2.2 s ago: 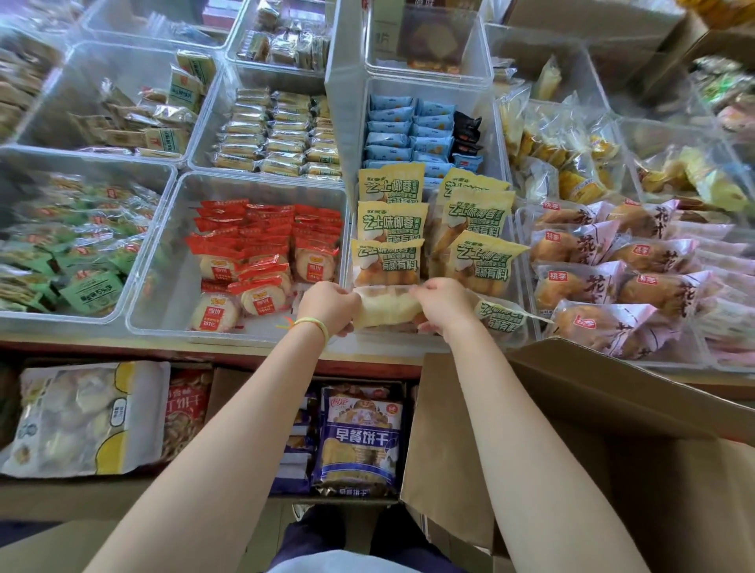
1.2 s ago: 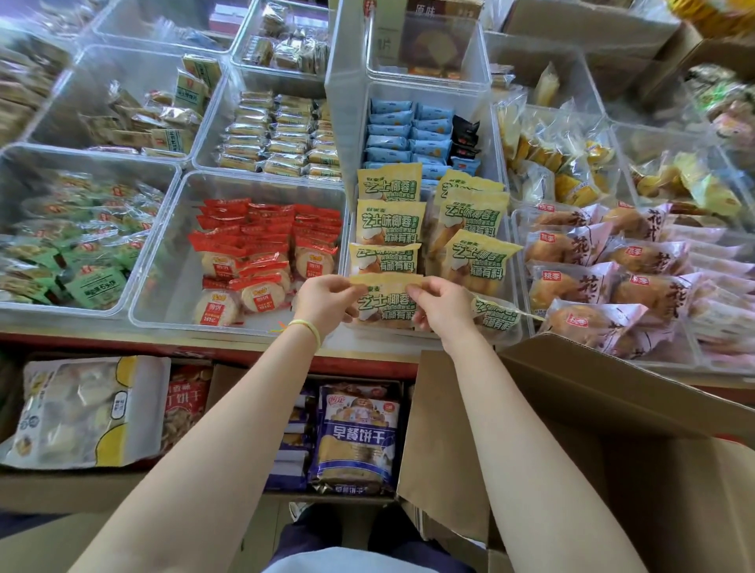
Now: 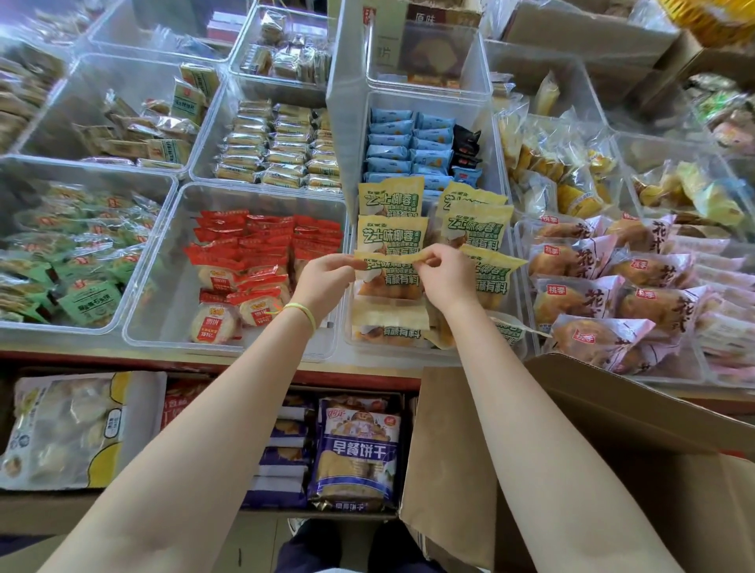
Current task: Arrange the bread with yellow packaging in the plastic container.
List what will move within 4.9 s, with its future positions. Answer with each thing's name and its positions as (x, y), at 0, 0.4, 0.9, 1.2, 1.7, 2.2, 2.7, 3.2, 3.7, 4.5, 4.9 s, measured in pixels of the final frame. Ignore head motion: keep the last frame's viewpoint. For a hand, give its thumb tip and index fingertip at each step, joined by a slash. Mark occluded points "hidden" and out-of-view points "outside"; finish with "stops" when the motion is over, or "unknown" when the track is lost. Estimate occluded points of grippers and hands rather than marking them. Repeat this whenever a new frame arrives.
yellow bread packet: (389, 275) (391, 281) (391, 281) (391, 281) (391, 281) (391, 281) (391, 281) (395, 285) (391, 281) (388, 285) (409, 281)
left hand: (347, 276)/(367, 267) (347, 283)/(362, 271) (341, 311)/(357, 293) (364, 295)/(361, 297) (364, 294)/(360, 293) (357, 305)/(356, 304) (341, 283)/(350, 272) (364, 273)/(366, 266) (355, 285)/(351, 268) (347, 254)/(354, 264) (395, 252)/(398, 268)
right hand: (418, 259)/(417, 259) (425, 271)/(430, 267) (435, 308)/(419, 299) (416, 296)/(416, 296) (423, 295)/(422, 294) (417, 302)/(419, 304) (445, 288)/(427, 279) (437, 280)/(412, 274) (414, 273)/(414, 263) (422, 244)/(424, 255) (518, 254)/(500, 250)

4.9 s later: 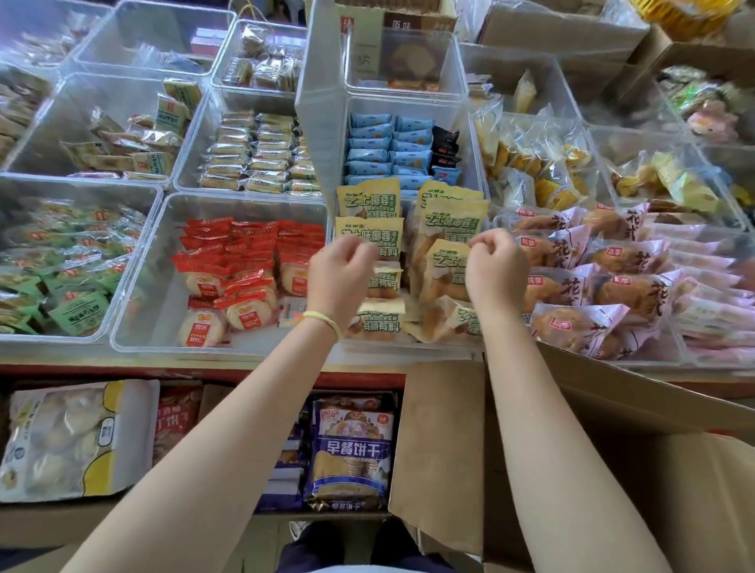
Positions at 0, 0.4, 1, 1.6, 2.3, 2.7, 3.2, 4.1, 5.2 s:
yellow bread packet: (455, 321) (467, 325) (456, 315) (443, 322) (439, 321) (439, 321) (439, 321) (439, 321) (434, 309)
yellow bread packet: (451, 222) (451, 222) (451, 222) (451, 222) (451, 222) (440, 225) (434, 223) stops
yellow bread packet: (451, 194) (451, 194) (451, 194) (451, 194) (451, 194) (451, 194) (432, 192) (440, 192) (440, 192)
left hand: (367, 248)/(373, 264) (433, 296)/(437, 295) (424, 305)/(413, 310) (416, 303)/(420, 299) (434, 243)/(425, 258) (416, 249)/(417, 249) (415, 248)/(421, 242) (415, 257)/(416, 252) (420, 288)/(410, 296)
right hand: (488, 245)/(472, 242) (490, 317)/(483, 310) (489, 286)/(484, 270) (470, 274)/(467, 265) (471, 257)/(459, 265) (479, 214)/(450, 237) (476, 183)/(451, 206) (474, 235)/(454, 267) (457, 288)/(469, 301)

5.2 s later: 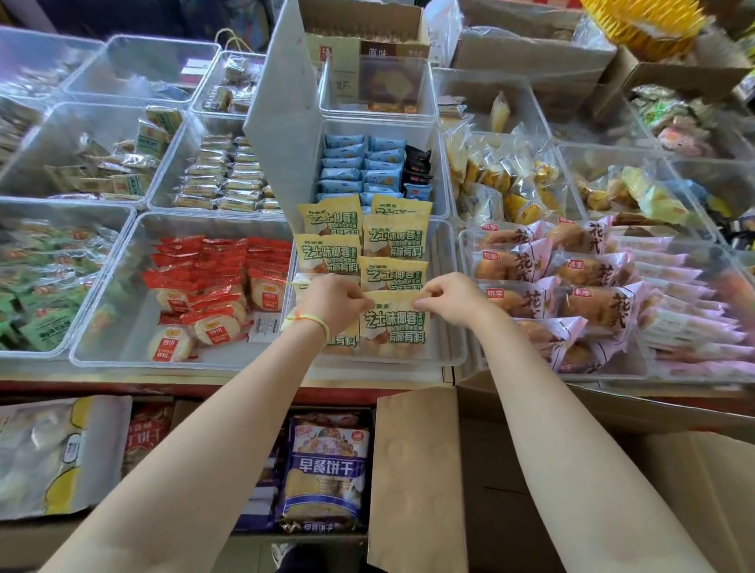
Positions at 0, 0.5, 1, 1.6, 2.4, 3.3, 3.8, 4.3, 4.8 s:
yellow bread packet: (303, 287) (333, 284) (333, 285) (334, 283) (332, 290) stops
yellow bread packet: (401, 208) (401, 208) (401, 208) (401, 208) (401, 208) (401, 208) (388, 218) (384, 221) (385, 225)
yellow bread packet: (330, 216) (330, 216) (330, 216) (330, 216) (330, 216) (330, 216) (339, 216) (347, 223) (348, 226)
left hand: (374, 301)/(365, 309) (331, 290)/(341, 274) (341, 295)/(347, 269) (340, 290)/(347, 269) (328, 238)/(337, 235) (334, 217)/(345, 219) (331, 204)/(341, 206) (341, 217)/(351, 226) (352, 219)/(358, 231)
right hand: (411, 301)/(423, 313) (381, 263)/(388, 236) (387, 268)/(386, 270) (379, 267)/(380, 271) (399, 233)/(384, 215) (372, 239)/(382, 235) (406, 211)/(395, 211) (400, 205)/(385, 209) (404, 211)/(388, 213)

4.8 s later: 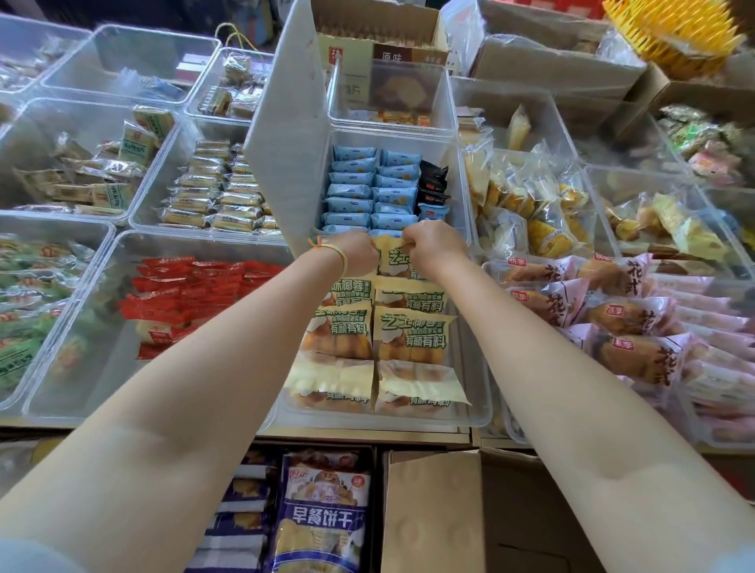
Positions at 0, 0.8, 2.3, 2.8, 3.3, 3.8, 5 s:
yellow bread packet: (360, 258) (360, 252) (337, 255) stops
left hand: (365, 250)/(371, 263) (349, 233)/(362, 244) (377, 251)/(387, 237) (385, 255)/(387, 241) (351, 320)/(362, 312) (318, 370)/(345, 358) (344, 326)/(349, 309)
right hand: (424, 242)/(405, 243) (452, 246)/(441, 245) (451, 241)/(410, 273) (455, 214)/(425, 251) (462, 276)/(445, 297) (384, 395)/(406, 345) (409, 334)/(397, 326)

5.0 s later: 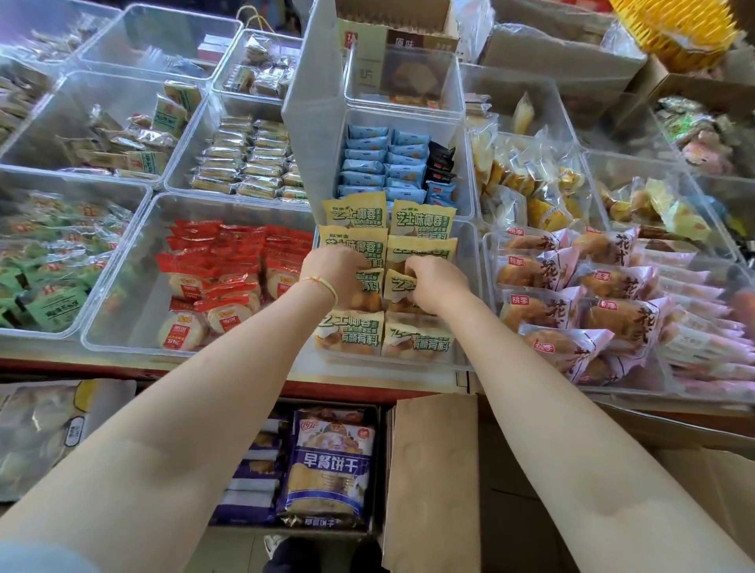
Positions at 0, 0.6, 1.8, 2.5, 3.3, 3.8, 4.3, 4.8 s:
yellow bread packet: (355, 211) (355, 211) (355, 211) (355, 211) (378, 219) (377, 219) (365, 214) (365, 214)
left hand: (359, 280)/(364, 267) (369, 281)/(366, 276) (361, 245)/(361, 249) (362, 200)/(370, 176) (373, 210)/(373, 217) (382, 184)/(392, 180) (368, 275)/(356, 292) (362, 324)/(369, 316)
right hand: (417, 289)/(406, 281) (418, 281)/(401, 280) (424, 249)/(413, 245) (418, 204)/(434, 193) (432, 222)/(427, 224) (424, 202)/(422, 202) (405, 279)/(402, 293) (428, 331)/(413, 323)

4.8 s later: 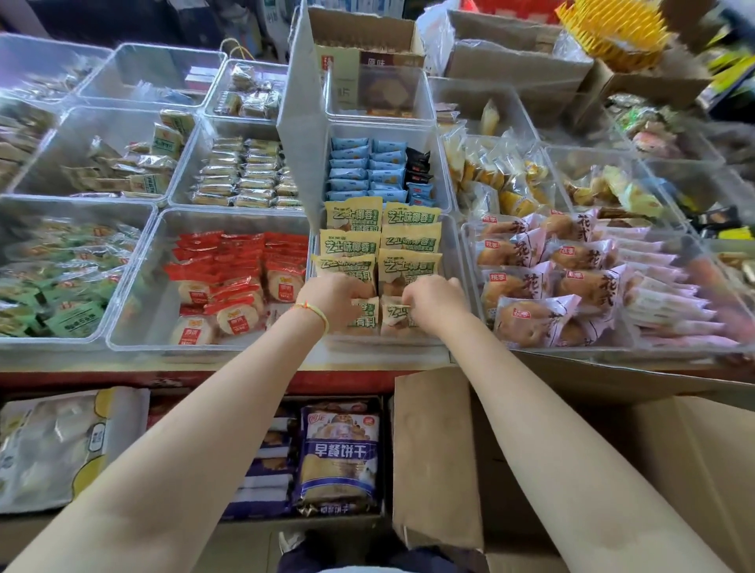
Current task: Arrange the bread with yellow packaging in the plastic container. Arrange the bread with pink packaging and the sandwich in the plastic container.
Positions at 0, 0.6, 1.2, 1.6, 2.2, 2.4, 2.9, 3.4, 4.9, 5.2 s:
yellow bread packet: (356, 315) (340, 314) stops
yellow bread packet: (405, 317) (421, 319) stops
pink bread packet: (533, 321) (533, 321) (533, 321) (533, 321) (552, 326) (560, 325) (614, 325) (682, 318) stops
left hand: (359, 306)/(365, 299) (451, 287)/(452, 293) (602, 336)/(589, 335) (559, 312)/(553, 305) (523, 331)/(523, 283) (519, 325)/(513, 299) (522, 319)/(504, 284) (561, 346)/(550, 267) (574, 329)/(573, 319) (569, 327)/(570, 319)
right hand: (418, 307)/(404, 302) (506, 275)/(507, 294) (671, 322)/(669, 339) (614, 303)/(602, 298) (550, 324)/(537, 295) (549, 320)/(538, 292) (558, 301)/(560, 291) (589, 296)/(581, 270) (625, 327)/(612, 328) (632, 331)/(609, 321)

